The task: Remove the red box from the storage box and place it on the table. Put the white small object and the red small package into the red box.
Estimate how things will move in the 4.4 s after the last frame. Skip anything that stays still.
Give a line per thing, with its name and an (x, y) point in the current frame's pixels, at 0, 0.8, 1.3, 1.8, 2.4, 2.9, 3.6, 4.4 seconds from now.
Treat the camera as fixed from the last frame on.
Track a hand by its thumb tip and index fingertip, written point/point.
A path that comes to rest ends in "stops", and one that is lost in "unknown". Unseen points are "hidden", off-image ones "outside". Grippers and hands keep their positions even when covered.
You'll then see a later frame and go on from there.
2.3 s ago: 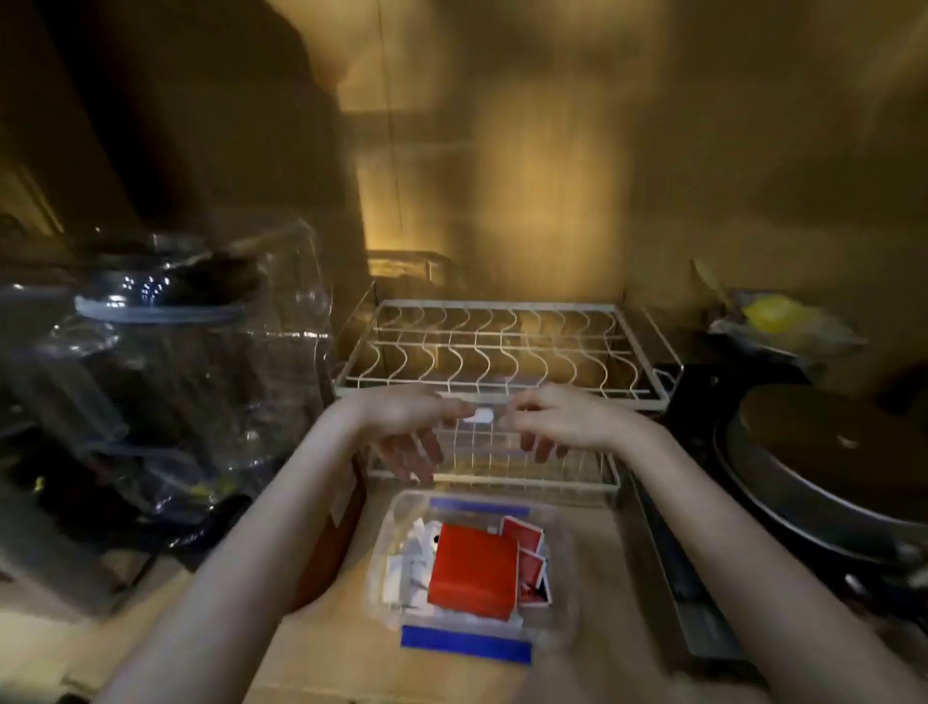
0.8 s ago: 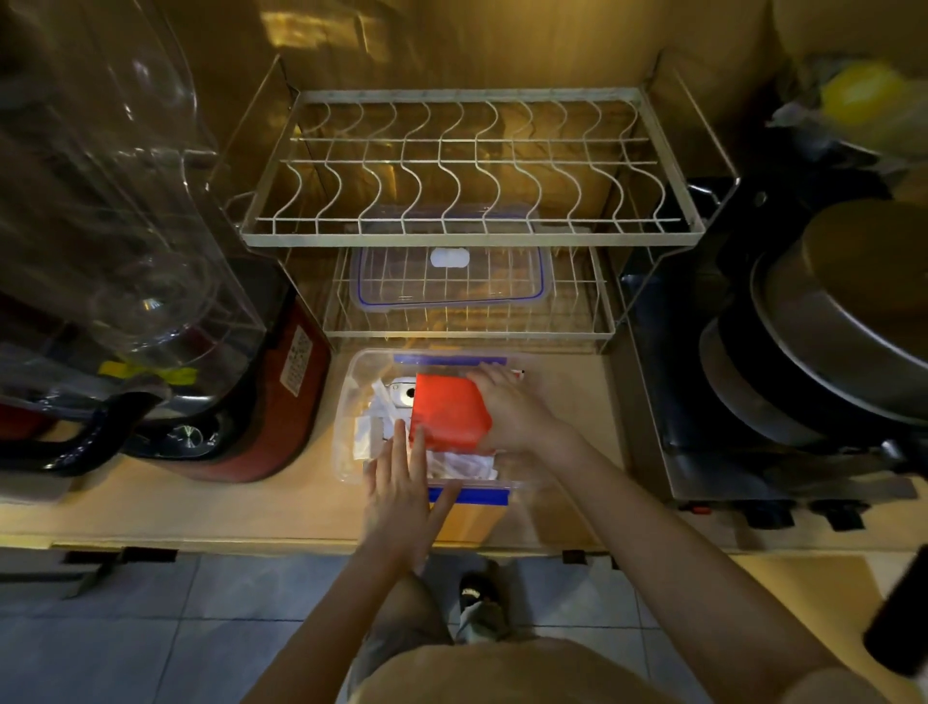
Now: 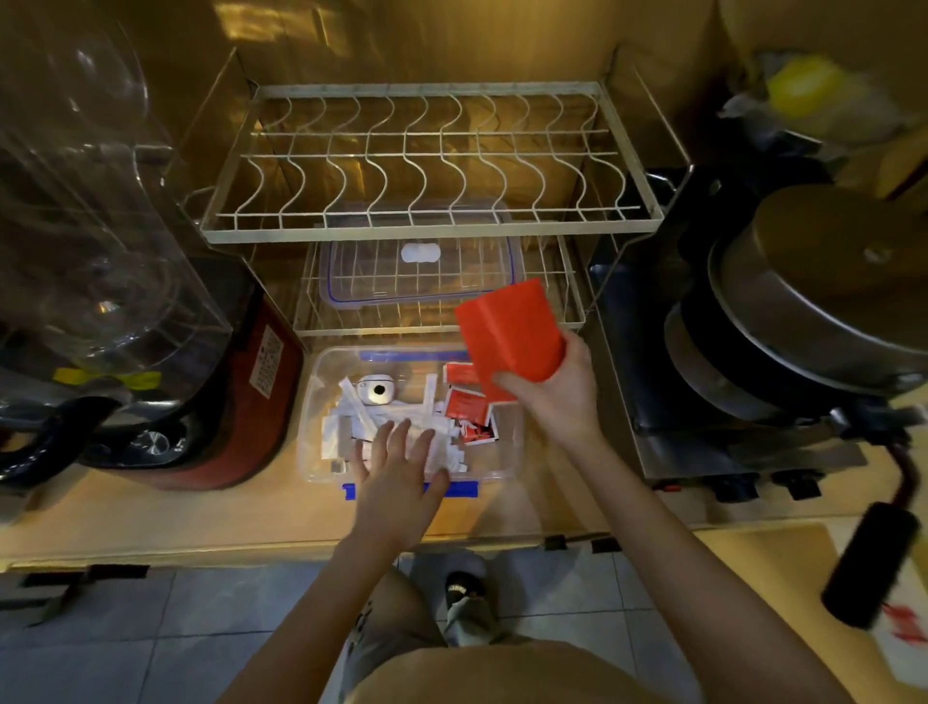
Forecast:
flat red box: (510, 335) (538, 392) stops
white rounded case with black dot: (376, 389) (376, 389) (376, 389) (376, 389) (395, 383) (415, 378) (557, 405) (549, 412)
small white rectangular block: (334, 435) (334, 435) (334, 435) hidden hidden hidden (486, 356) (556, 380)
left hand: (444, 469)/(429, 424) (457, 472)/(433, 477) (418, 457)/(424, 452) (374, 452)/(358, 417) (370, 452)/(356, 426) (339, 442)/(349, 409) (494, 380)/(492, 340) (550, 381)/(572, 373)
right hand: (491, 376)/(547, 321) (510, 413)/(570, 401) (431, 375)/(440, 359) (359, 398)/(350, 361) (387, 415)/(368, 374) (403, 390)/(415, 351) (549, 420)/(563, 385) (557, 431)/(555, 386)

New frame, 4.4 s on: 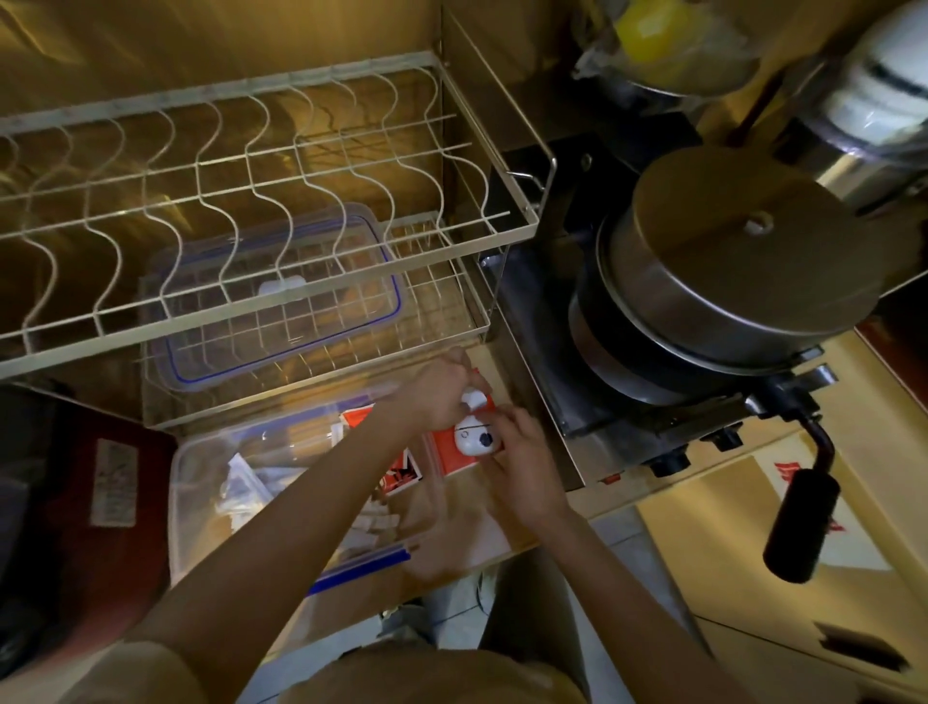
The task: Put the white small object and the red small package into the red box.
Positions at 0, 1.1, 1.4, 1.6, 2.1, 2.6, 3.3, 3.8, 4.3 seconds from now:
bunch of small red packets: (392, 462) (392, 462) (361, 443) (356, 444) (366, 447) (374, 445) (362, 471) (363, 471) (390, 473)
left hand: (468, 404)/(489, 386) (330, 510)/(326, 462) (359, 521)/(352, 459) (344, 519)/(342, 463) (336, 431)/(335, 421) (360, 427)/(364, 437) (354, 465)/(351, 488) (372, 463)/(359, 445) (387, 459)/(383, 449)
right hand: (487, 456)/(475, 406) (380, 468)/(369, 413) (378, 475)/(372, 420) (366, 471)/(373, 409) (385, 473)/(401, 450) (388, 465)/(388, 471) (383, 448)/(381, 465) (396, 453)/(380, 454) (417, 465)/(432, 447)

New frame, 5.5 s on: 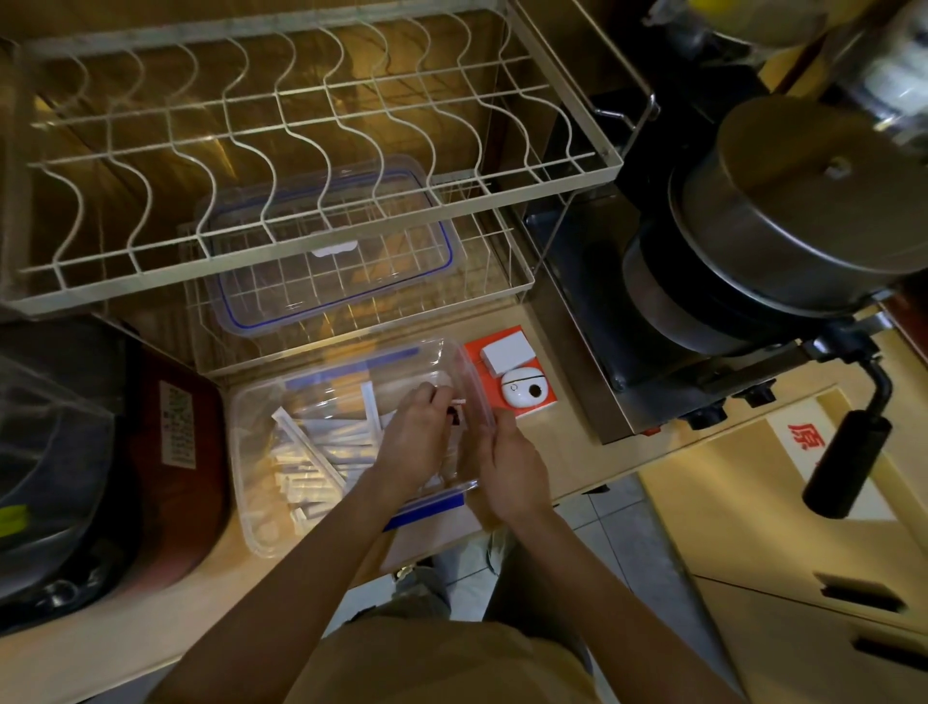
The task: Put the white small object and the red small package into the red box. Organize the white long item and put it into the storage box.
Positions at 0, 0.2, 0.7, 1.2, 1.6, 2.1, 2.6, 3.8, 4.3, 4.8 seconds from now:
bunch of small red packets: (455, 415) (455, 415) (424, 409) (433, 417) (449, 432) (456, 449) (446, 447) stops
bundle of long white stick packets: (328, 460) (328, 460) (328, 460) (328, 460) (328, 460) (328, 460) (328, 460) (326, 468) (322, 471) (299, 472)
left hand: (446, 412)/(453, 393) (444, 414)/(452, 392) (440, 409)/(444, 392) (430, 415)/(430, 405) (443, 418)/(441, 400) (445, 432)/(450, 420) (431, 426)/(436, 402) (354, 471)/(368, 465) (305, 460)/(314, 454) (294, 483)/(290, 449)
right hand: (480, 421)/(482, 416) (478, 420)/(481, 419) (412, 435)/(432, 366) (417, 438)/(437, 387) (479, 419)/(490, 420) (478, 419)/(487, 417) (479, 425)/(494, 401) (385, 426)/(380, 424) (360, 428)/(350, 421) (346, 512)/(313, 408)

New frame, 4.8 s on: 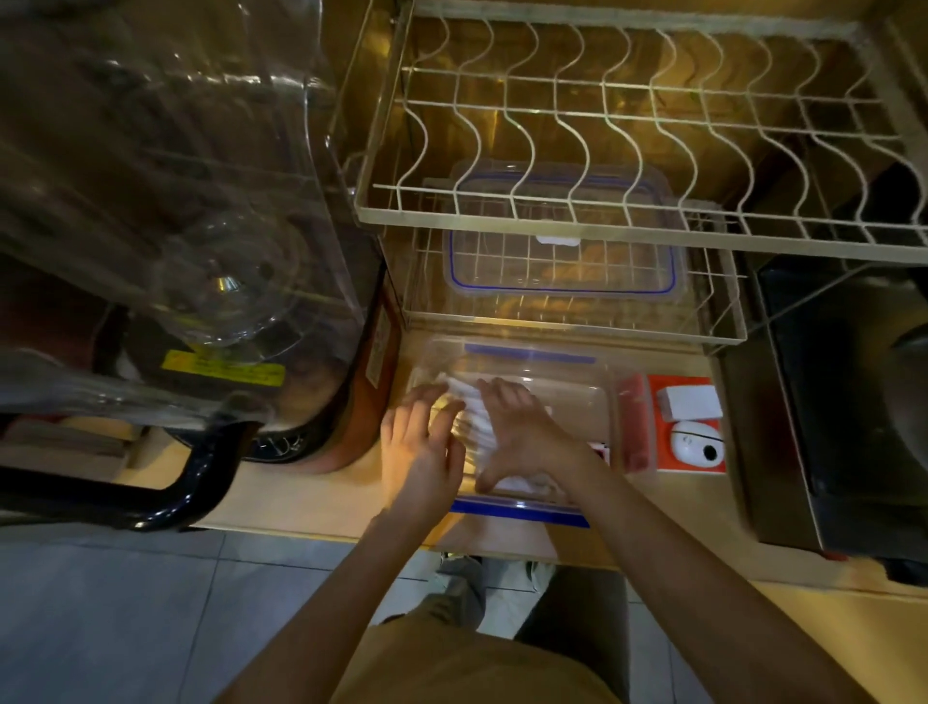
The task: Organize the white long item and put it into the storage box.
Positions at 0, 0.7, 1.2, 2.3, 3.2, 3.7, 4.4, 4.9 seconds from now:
bundle of long white stick packets: (476, 433) (465, 451) (469, 450) (517, 374) (511, 406) (511, 417) (536, 446) (526, 461)
left hand: (453, 438)/(457, 407) (413, 411)/(403, 383) (411, 416)/(403, 385) (522, 431)/(493, 355) (537, 421)/(522, 399) (536, 426)/(524, 412) (543, 459)/(540, 433) (510, 487)/(519, 461)
right hand: (477, 483)/(478, 377) (473, 472)/(461, 430) (472, 466)/(468, 445) (478, 365)/(488, 352) (478, 408)/(482, 365) (490, 408)/(483, 372) (539, 443)/(532, 433) (529, 486)/(520, 460)

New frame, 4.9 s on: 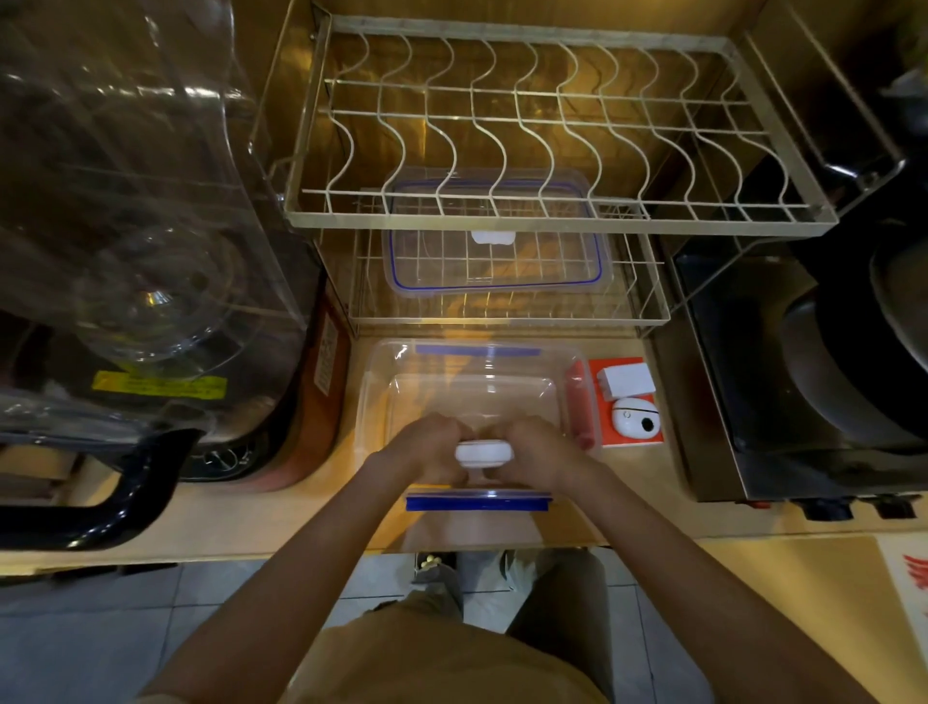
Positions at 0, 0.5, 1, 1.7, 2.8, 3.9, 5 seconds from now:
bunch of small red packets: (543, 456) (543, 456) (543, 456) (543, 456) hidden (553, 465) (521, 464)
left hand: (469, 480)/(476, 454) (469, 474)/(471, 452) (473, 471)/(474, 462) (450, 456)/(454, 459) (466, 429)/(456, 461) (460, 431)/(457, 442) (458, 434)/(455, 445)
right hand: (487, 476)/(476, 453) (505, 391)/(488, 408) (509, 397)/(486, 425) (509, 401)/(501, 430) (502, 389)/(497, 428) (531, 402)/(520, 427) (518, 444)/(509, 427)

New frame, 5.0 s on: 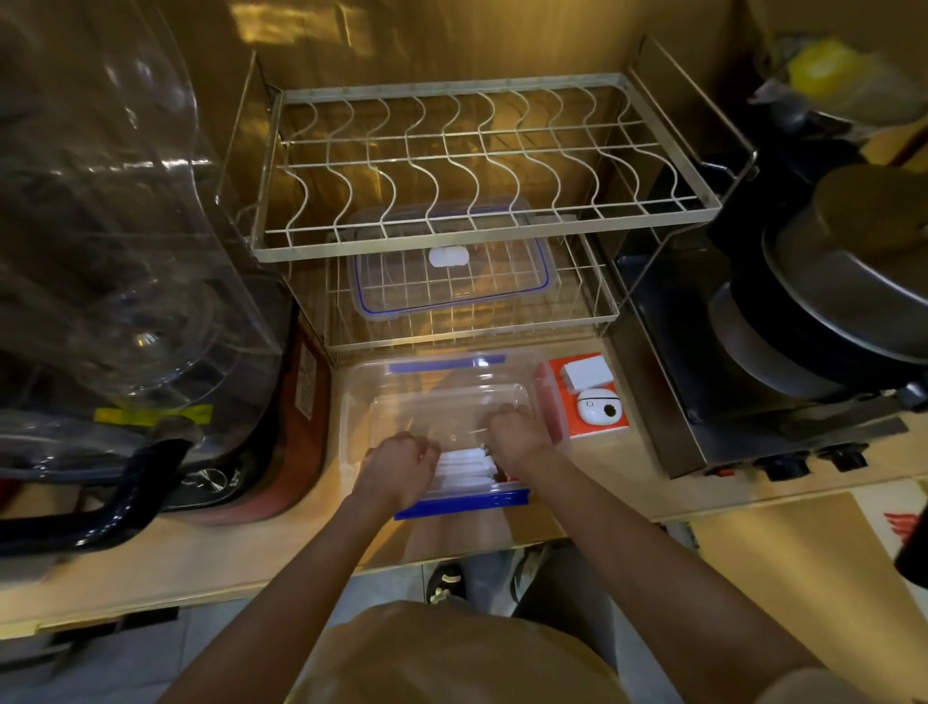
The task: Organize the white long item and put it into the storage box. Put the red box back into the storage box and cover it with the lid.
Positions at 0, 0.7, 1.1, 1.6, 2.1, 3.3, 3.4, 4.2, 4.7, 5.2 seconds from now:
white rounded case with black dot: (599, 408) (602, 407) (604, 407) (598, 406) (538, 379) (510, 387) (512, 387) (516, 390) (531, 394) hidden
small white rectangular block: (587, 373) (587, 373) (599, 370) (594, 357) (494, 396) (477, 395) (478, 394) (482, 394) (486, 390) (490, 385)
bunch of small red packets: (500, 464) (521, 459) stops
left hand: (436, 441)/(436, 454) (543, 381)/(550, 385) (582, 385)/(592, 354) (593, 373)/(590, 340) (503, 415)/(489, 398) (484, 412)/(473, 395) (484, 413)/(474, 395) (494, 422)/(487, 408) (578, 345)/(578, 339) (600, 374)/(576, 361)
right hand: (496, 446)/(487, 433) (592, 372)/(585, 371) (585, 407)/(618, 383) (587, 405)/(610, 381) (524, 392)/(537, 354) (496, 419)/(496, 388) (498, 420)/(496, 383) (505, 435)/(504, 409) (618, 392)/(606, 386) (612, 407)/(591, 420)

